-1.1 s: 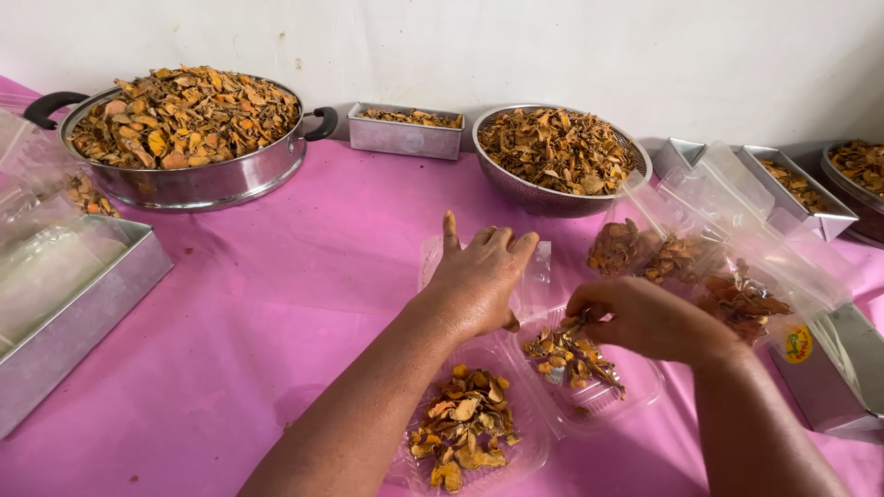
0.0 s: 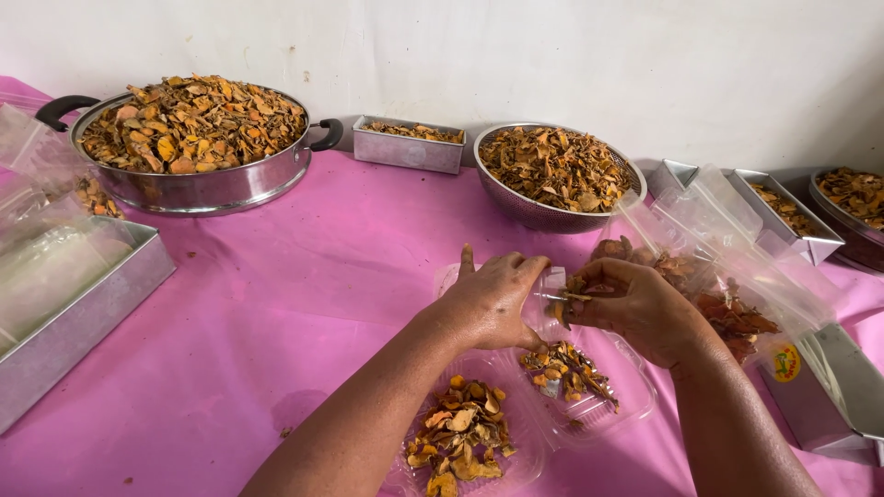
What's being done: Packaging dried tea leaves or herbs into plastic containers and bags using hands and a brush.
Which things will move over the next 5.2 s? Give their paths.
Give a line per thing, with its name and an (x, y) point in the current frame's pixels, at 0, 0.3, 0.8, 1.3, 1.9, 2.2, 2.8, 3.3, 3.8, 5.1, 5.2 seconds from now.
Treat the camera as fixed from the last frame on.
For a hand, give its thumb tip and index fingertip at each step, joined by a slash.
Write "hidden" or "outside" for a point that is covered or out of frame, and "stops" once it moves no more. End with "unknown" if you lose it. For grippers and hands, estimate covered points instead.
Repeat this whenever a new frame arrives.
small clear zip bag: (547, 294) (546, 297) (552, 283) (550, 279) (551, 288) (547, 289) (520, 288) (522, 287) (531, 284) (521, 253) (522, 261)
pinch of dried herb slices: (568, 297) (556, 300) (558, 280) hidden hidden hidden hidden hidden hidden hidden hidden
left hand: (550, 352)/(546, 263) (538, 349)/(542, 264) (554, 336)/(553, 246) (566, 335)/(558, 240) (553, 337)/(572, 253) (542, 332)/(560, 250) (504, 327)/(520, 246) (509, 333)/(524, 253) (523, 327)/(534, 252) (521, 306)/(525, 223) (527, 316)/(523, 218)
right hand: (567, 309)/(572, 284) (552, 312)/(560, 289) (553, 294)/(564, 258) (580, 266)/(568, 251) (563, 327)/(551, 307) (553, 326)/(540, 307) (536, 378)/(517, 353) (564, 328)/(551, 301) (550, 310)/(550, 277) (534, 319)/(526, 312) (562, 290)/(559, 270)

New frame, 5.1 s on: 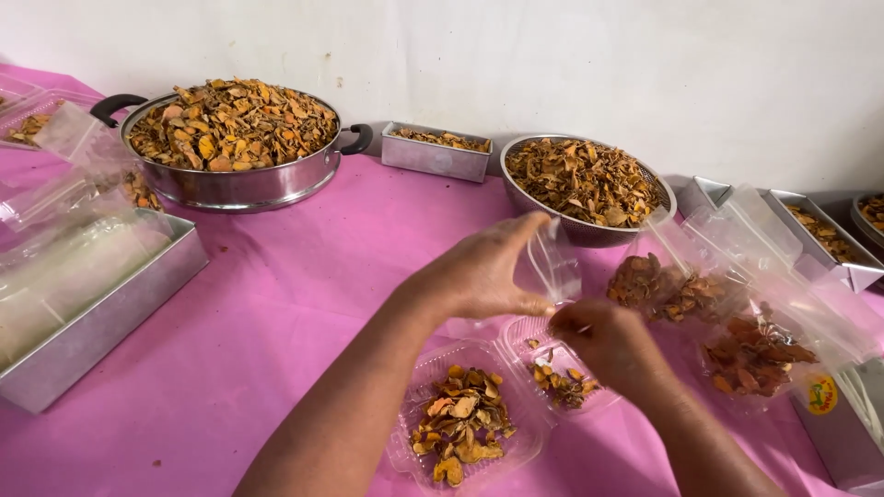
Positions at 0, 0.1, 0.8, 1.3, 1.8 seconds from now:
small clear zip bag: (550, 265) (550, 274) (558, 257) (537, 260) (544, 298)
left hand: (548, 319)/(555, 235) (552, 330)/(553, 230) (579, 305)/(570, 203) (542, 310)/(539, 211) (533, 343)/(552, 258)
right hand: (558, 333)/(550, 324) (588, 305)/(586, 284) (606, 319)/(591, 305) (540, 384)/(527, 381) (576, 297)/(584, 277)

